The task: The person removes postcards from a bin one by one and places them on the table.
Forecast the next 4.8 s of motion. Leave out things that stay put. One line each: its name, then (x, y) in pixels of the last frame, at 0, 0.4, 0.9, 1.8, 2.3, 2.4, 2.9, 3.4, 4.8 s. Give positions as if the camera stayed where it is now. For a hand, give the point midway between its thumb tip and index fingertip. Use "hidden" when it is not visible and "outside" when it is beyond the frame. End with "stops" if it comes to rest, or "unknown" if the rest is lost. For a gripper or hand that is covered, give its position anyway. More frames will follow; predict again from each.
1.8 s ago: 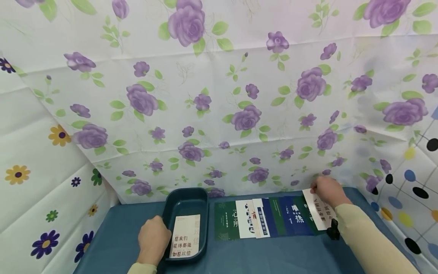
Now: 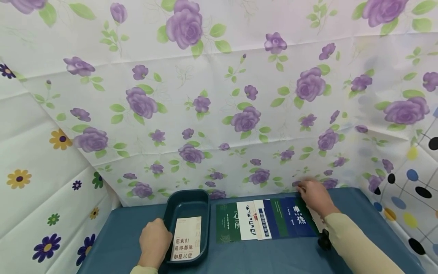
cream postcard with three rows of red writing: (186, 238) (186, 238) (186, 238) (186, 238) (186, 238) (187, 239) (186, 239) (186, 238) (194, 201)
right hand: (292, 187) (264, 186) (234, 195) (183, 219) (181, 226) (182, 227) (182, 229) (184, 225) (198, 184)

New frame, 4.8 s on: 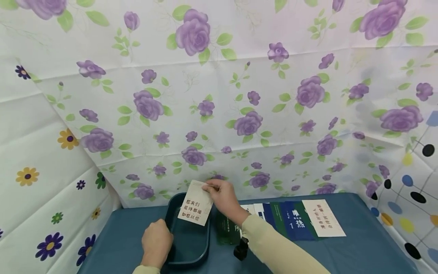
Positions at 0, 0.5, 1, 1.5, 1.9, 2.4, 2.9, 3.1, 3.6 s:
cream postcard with three rows of red writing: (196, 202) (217, 205) (245, 205) (274, 204) (296, 204) (332, 207) (334, 214) (332, 214) (326, 216)
right hand: (200, 185) (215, 183) (239, 183) (265, 184) (285, 183) (317, 186) (320, 195) (316, 195) (315, 195)

